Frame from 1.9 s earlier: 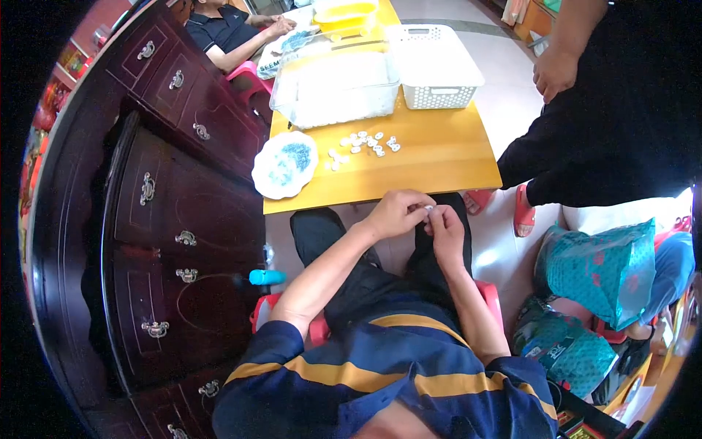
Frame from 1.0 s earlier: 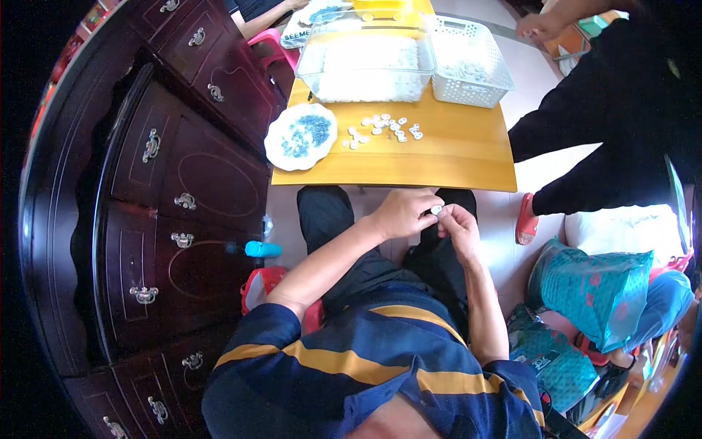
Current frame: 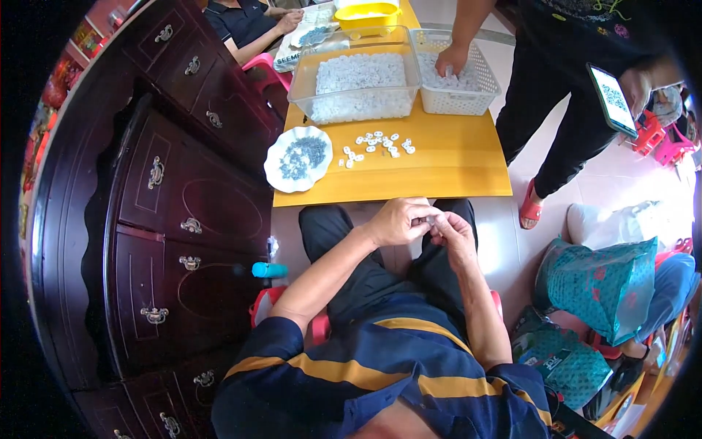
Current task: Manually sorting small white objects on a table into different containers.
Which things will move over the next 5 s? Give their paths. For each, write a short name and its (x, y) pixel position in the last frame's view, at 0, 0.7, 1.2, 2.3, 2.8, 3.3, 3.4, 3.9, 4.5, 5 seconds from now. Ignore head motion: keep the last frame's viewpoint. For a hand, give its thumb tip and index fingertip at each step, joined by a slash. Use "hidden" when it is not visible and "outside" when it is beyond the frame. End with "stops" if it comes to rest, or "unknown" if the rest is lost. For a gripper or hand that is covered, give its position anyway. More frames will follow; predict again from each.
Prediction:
white oval plastic shell: (431, 219) (431, 215) (431, 211) hidden (435, 212) hidden hidden hidden hidden (441, 209)
left hand: (429, 225)/(438, 217) (431, 217)/(435, 207) (433, 213)/(432, 202) (431, 212)/(433, 198) (434, 218)/(435, 205) (439, 215)/(441, 205) (438, 213)/(439, 205) (435, 215)/(429, 215) (419, 201)/(418, 208) (398, 185)/(391, 186)
right hand: (437, 218)/(433, 222) (431, 214)/(430, 220) (435, 211)/(432, 218) (434, 209)/(428, 221) (445, 203)/(435, 217) (450, 203)/(438, 213) (450, 202)/(439, 213) (440, 208)/(436, 221) (458, 201)/(450, 214) (450, 205)/(440, 221)

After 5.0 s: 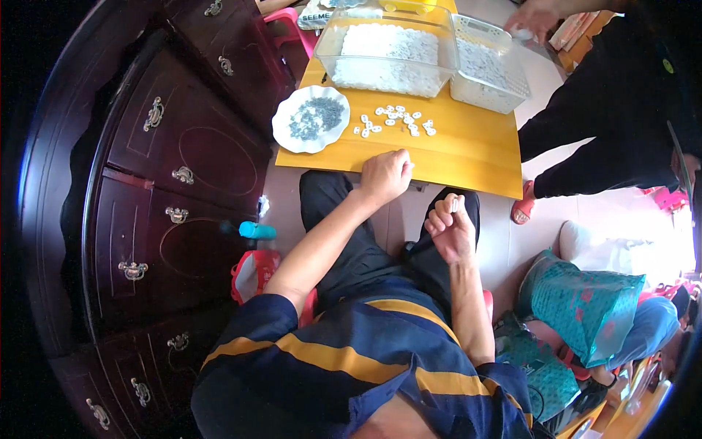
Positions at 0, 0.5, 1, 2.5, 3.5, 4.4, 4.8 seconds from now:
small white plastic insert: (437, 192) (437, 197) hidden hidden (409, 151) stops
left hand: (411, 165)/(405, 165) (433, 195)/(433, 195) (434, 200)/(433, 199) (413, 159)/(410, 158) (443, 198)/(445, 170) (400, 139)/(403, 130) (397, 136)/(398, 133)
right hand: (464, 197)/(451, 210) (455, 201)/(446, 207) (446, 202)/(441, 203) (458, 192)/(451, 196) (454, 196)/(448, 198) (474, 154)/(477, 156) (455, 155)/(459, 156)

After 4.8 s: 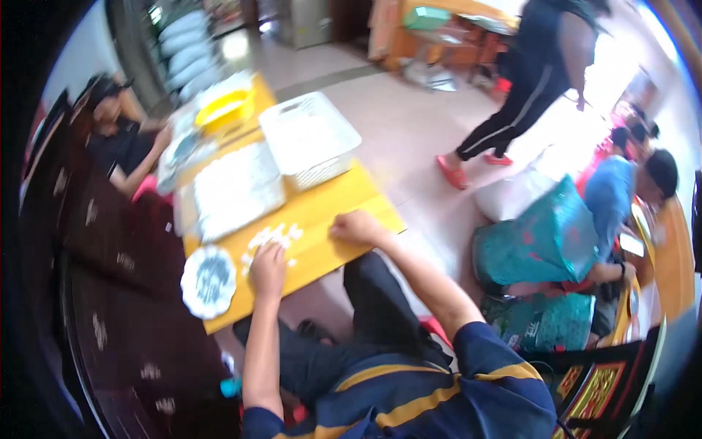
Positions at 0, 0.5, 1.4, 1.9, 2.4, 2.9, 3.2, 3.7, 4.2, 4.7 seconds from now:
left hand: (281, 250)/(281, 247) (278, 246)/(276, 242) (277, 248)/(276, 245) (281, 247)/(278, 249) (284, 248)/(280, 248) (292, 257)/(290, 256) (291, 257)/(290, 257) (281, 256)/(280, 258) stops
right hand: (336, 232)/(341, 229) (334, 224)/(340, 221) (329, 226)/(326, 217) (311, 229)/(310, 224) (289, 246)/(292, 249) (298, 252)/(299, 260) (299, 254)/(302, 260) (250, 279)/(244, 279) (320, 403)/(274, 395) (231, 311)/(200, 286)

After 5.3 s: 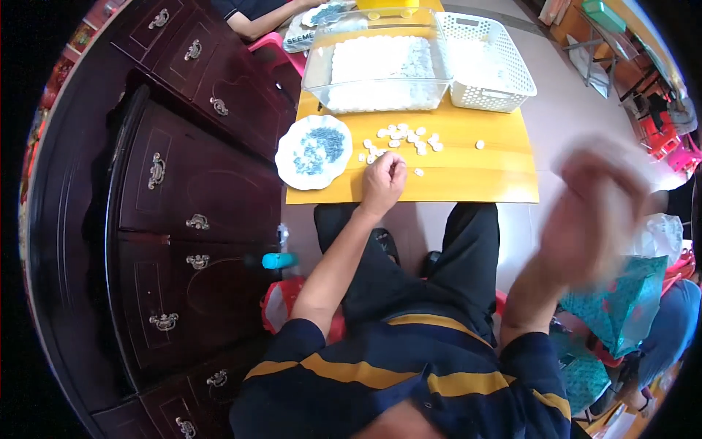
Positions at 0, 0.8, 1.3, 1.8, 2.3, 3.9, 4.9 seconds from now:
small white plastic insert: (419, 171) (419, 171) hidden hidden hidden (455, 206) (487, 196)
left hand: (397, 164)/(395, 166) (402, 164)/(400, 165) (401, 160)/(399, 162) (403, 161)/(401, 162) (425, 183)/(422, 182) (446, 205)/(444, 204) (460, 172)/(459, 165)
right hand: (554, 150)/(552, 121) (421, 148)/(431, 149) (421, 166)/(427, 168) (423, 170)/(430, 168) (441, 182)/(439, 188) (459, 205)/(454, 208) (488, 198)/(485, 199)

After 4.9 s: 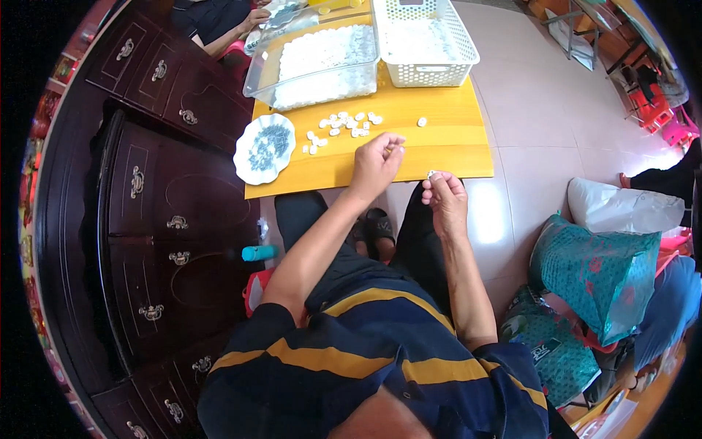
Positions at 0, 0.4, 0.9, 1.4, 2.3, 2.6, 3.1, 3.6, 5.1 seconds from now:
white oval plastic shell: (422, 122) (422, 121) (419, 149) (416, 175) (419, 174) (419, 175) (415, 171) (407, 168) (413, 173)
left hand: (402, 151)/(402, 144) (420, 124)/(418, 115) (417, 150)/(416, 145) (415, 180)/(418, 169) (418, 183)/(419, 168) (419, 183)/(420, 168) (413, 176)/(417, 164) (400, 172)/(409, 159) (414, 177)/(415, 164)

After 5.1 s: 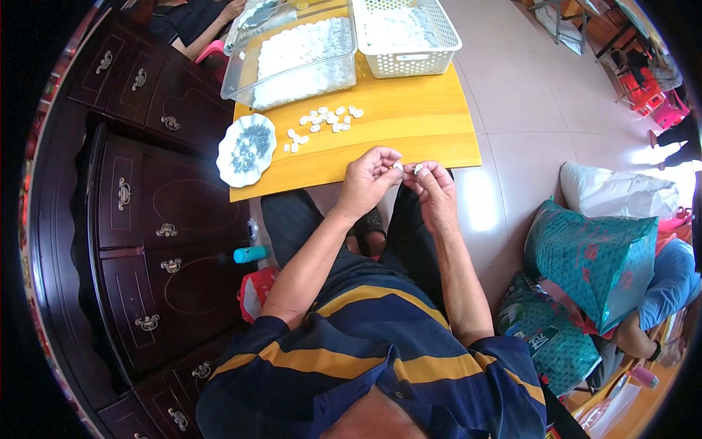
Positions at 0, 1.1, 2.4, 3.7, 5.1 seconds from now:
white oval plastic shell: (397, 166) (379, 174) (393, 193) (389, 184) (369, 172)
small white plastic insert: (418, 168) (413, 146) (408, 144) stops
left hand: (398, 170)/(399, 156) (378, 178)/(377, 164) (389, 190)/(394, 186) (257, 136)/(258, 137) (240, 169)/(242, 159)
right hand: (423, 169)/(418, 169) (417, 144)/(423, 143) (399, 188)/(389, 181) (391, 188)/(388, 178) (369, 173)/(369, 169)

